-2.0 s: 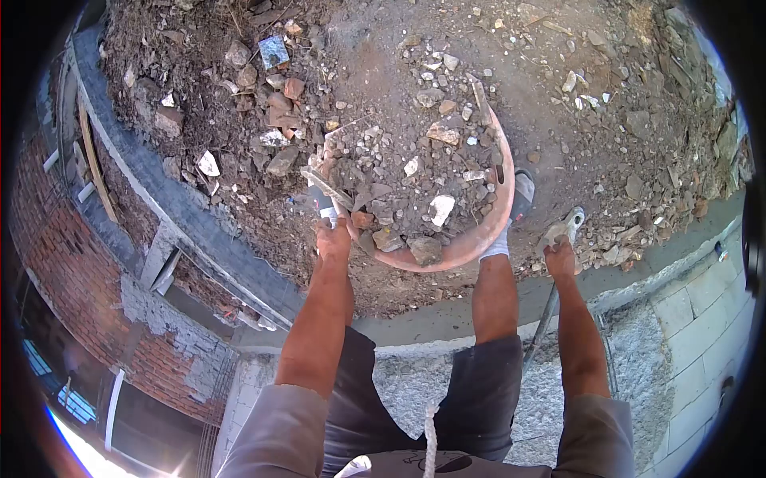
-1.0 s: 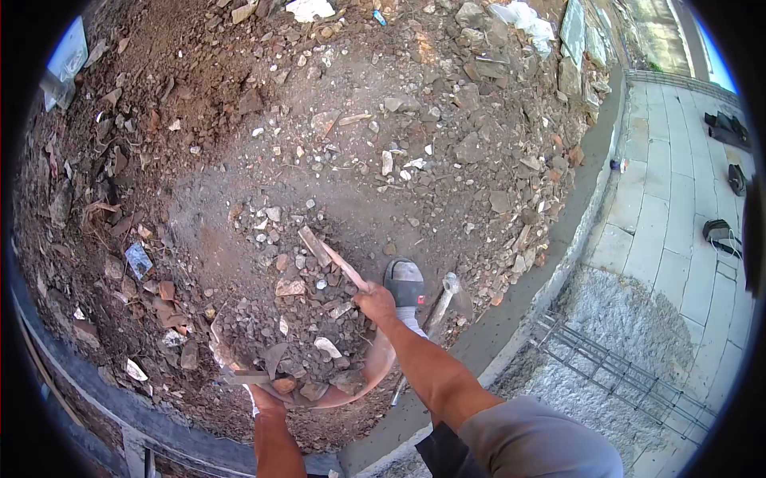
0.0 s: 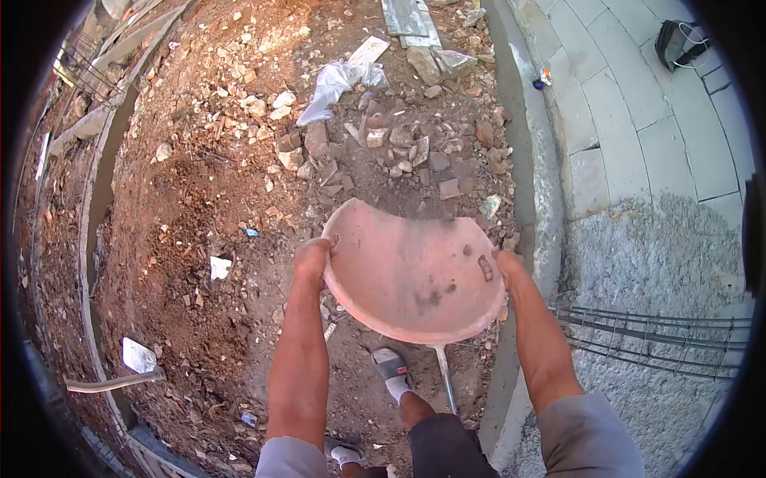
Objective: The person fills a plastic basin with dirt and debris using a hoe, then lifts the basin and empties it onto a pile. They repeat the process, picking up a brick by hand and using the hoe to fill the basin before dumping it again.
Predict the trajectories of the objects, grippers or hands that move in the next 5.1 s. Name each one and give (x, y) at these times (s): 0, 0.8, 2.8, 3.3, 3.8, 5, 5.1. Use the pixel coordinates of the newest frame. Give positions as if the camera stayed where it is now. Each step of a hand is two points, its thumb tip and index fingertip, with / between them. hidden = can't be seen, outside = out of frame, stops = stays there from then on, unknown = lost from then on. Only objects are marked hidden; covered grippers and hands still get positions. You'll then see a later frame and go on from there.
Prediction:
pink plastic basin: (413, 275) (281, 423) hidden hidden (343, 395) outside outside
left hand: (327, 238)/(334, 243) (237, 464)/(238, 453) unknown
right hand: (493, 248)/(486, 256) (316, 428)/(317, 427) unknown

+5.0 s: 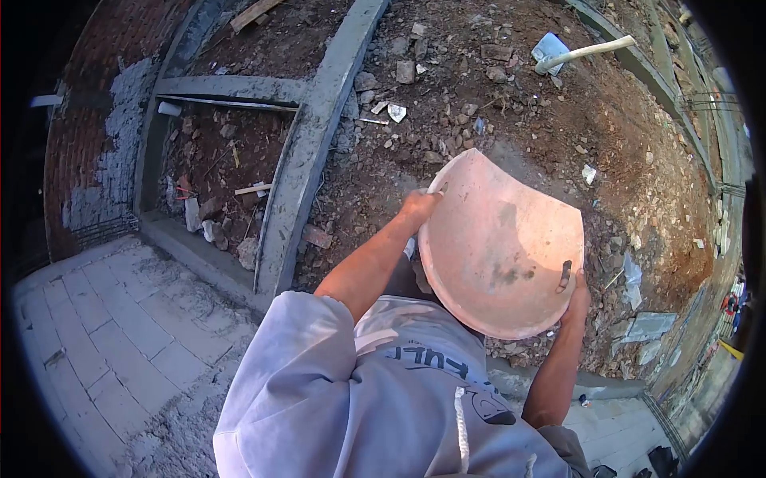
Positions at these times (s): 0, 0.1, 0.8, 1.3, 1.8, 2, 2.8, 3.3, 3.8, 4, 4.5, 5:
pink plastic basin: (500, 249) (494, 252) (446, 262) (420, 227) (427, 222) stops
red brick with mortar: (317, 237) (317, 237) (317, 237) (317, 237) (317, 237) (317, 237) (316, 238) (352, 232) (363, 254) (384, 253) (416, 257) (459, 252)
left hand: (441, 194)/(436, 202) (433, 206)/(429, 212) (392, 253)/(392, 257) (374, 221)/(374, 225) (365, 233)/(363, 234) (342, 251)/(341, 254) (323, 279)/(325, 280) (318, 246)/(323, 249) (369, 232)/(372, 232) (403, 230)/(407, 234) (463, 236)/(457, 241) (500, 233)/(482, 232)
right hand: (581, 270)/(569, 272) (572, 272)/(561, 274) (505, 246)/(500, 250) (468, 223)/(463, 226) (449, 209)/(458, 206) (403, 221)/(408, 211) (319, 243)/(310, 224) (337, 232)/(353, 222) (383, 227)/(386, 234) (420, 224)/(413, 238) (479, 234)/(464, 248) (502, 243)/(490, 242)

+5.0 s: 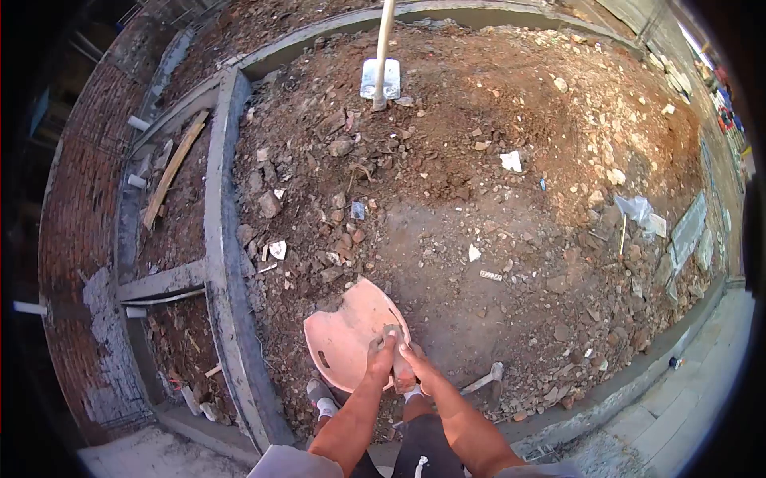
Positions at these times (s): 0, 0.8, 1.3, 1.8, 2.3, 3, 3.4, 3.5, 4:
red brick with mortar: (400, 358) (461, 378) (265, 351) (208, 374) stops
left hand: (394, 332)/(384, 338) (296, 380)/(300, 381) (256, 432)/(261, 435) (271, 433)/(275, 436) (268, 427)/(262, 427) (268, 427)/(264, 428) (267, 427)/(259, 428) (271, 426)/(259, 429) (275, 418)/(263, 423)
right hand: (405, 342)/(403, 342) (432, 391)/(459, 366) (222, 377)/(235, 370) (236, 383)/(236, 370) (251, 391)/(251, 389) (253, 391)/(253, 388) (254, 395)/(246, 392) (259, 397)/(247, 392) (385, 352)/(395, 334)

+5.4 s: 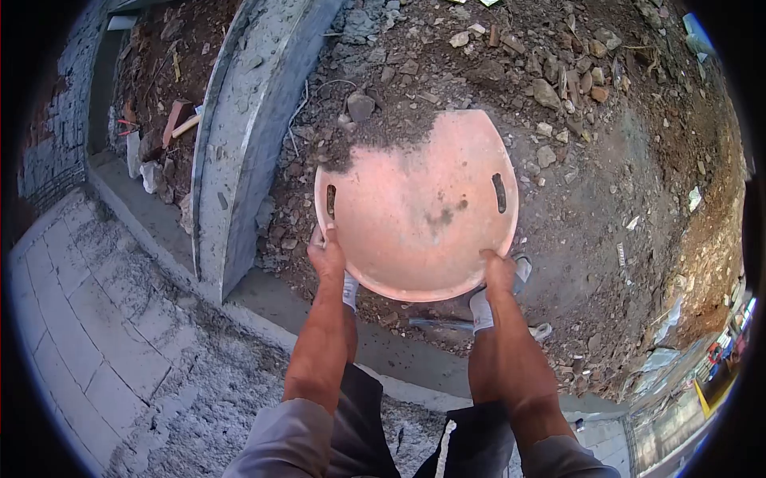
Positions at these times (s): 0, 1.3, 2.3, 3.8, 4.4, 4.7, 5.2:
pink plastic basin: (416, 209) (415, 220) (397, 222) stops
hoe with metal handle: (467, 326) (485, 336) (534, 357) (397, 75) (460, 127) (560, 155) (486, 15)
left hand: (333, 227)/(335, 223) (447, 264)/(438, 243) (539, 293)/(536, 271) (322, 191)/(320, 184) (409, 315)/(395, 304) (468, 299)/(450, 280) (377, 91)/(373, 88)
right hand: (483, 252)/(483, 251) (488, 336)/(488, 336) (545, 347)/(542, 347) (413, 68)/(416, 73) (427, 138)/(433, 143) (533, 142)/(537, 147) (484, 5)/(485, 11)

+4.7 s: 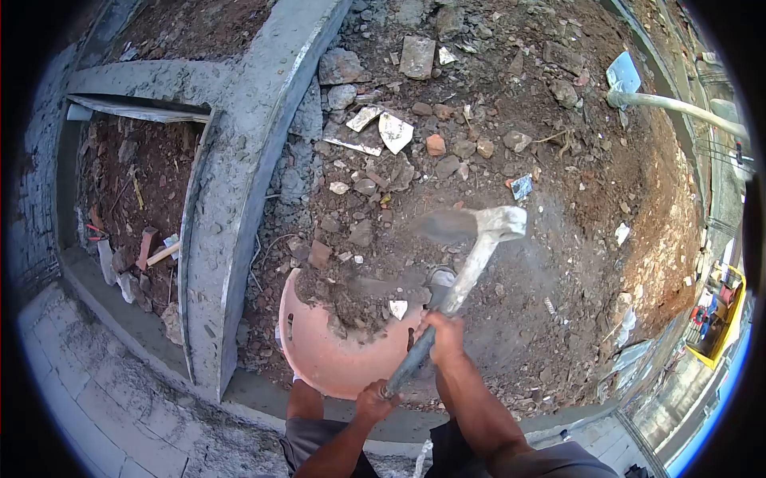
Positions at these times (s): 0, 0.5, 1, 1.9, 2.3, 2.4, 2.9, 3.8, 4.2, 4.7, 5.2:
hoe with metal handle: (458, 290) (393, 194) (401, 276) (364, 244) (386, 358) (389, 362) (481, 172) (362, 327) (378, 373) (548, 285) (505, 193)
left hand: (403, 395)/(390, 382) (316, 275)/(313, 267) (354, 392)/(344, 387) (345, 362)/(335, 355) (382, 451)/(372, 449) (383, 456)/(371, 453) (403, 224)/(389, 217) (306, 421)/(297, 412) (303, 439)/(291, 429) (464, 285)/(461, 280) (421, 223)/(409, 211)
right hand: (426, 309)/(430, 310) (393, 172)/(395, 176) (379, 279)/(380, 283) (348, 238)/(350, 240) (364, 375)/(366, 376) (368, 383)/(371, 381) (491, 146)/(493, 153) (338, 334)/(339, 337) (359, 373)/(357, 375) (550, 271)/(548, 274) (502, 178)/(499, 181)

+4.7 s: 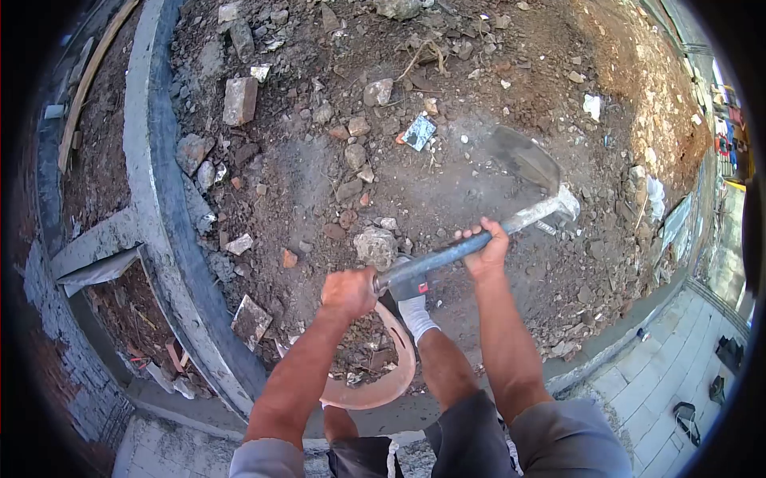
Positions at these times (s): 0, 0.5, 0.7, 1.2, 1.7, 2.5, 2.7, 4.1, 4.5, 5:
hoe with metal handle: (485, 239) (376, 165) (329, 214) (311, 341) (364, 390) (383, 236) (341, 296) (340, 326) (270, 353) (370, 375)
left hand: (373, 290)/(371, 283) (303, 251)/(290, 245) (291, 321)/(277, 317) (314, 428)/(307, 422) (326, 460)/(318, 456) (332, 337)/(320, 330) (315, 396)/(306, 389) (348, 406)/(347, 407) (320, 428)/(320, 429) (408, 459)/(403, 452)
right hand: (484, 218)/(483, 223) (369, 148)/(370, 152) (316, 206)/(318, 210) (299, 342)/(304, 342) (339, 399)/(340, 399) (369, 224)/(371, 229) (325, 297)/(328, 301) (343, 299)/(356, 293) (268, 351)/(279, 335) (347, 407)/(349, 399)

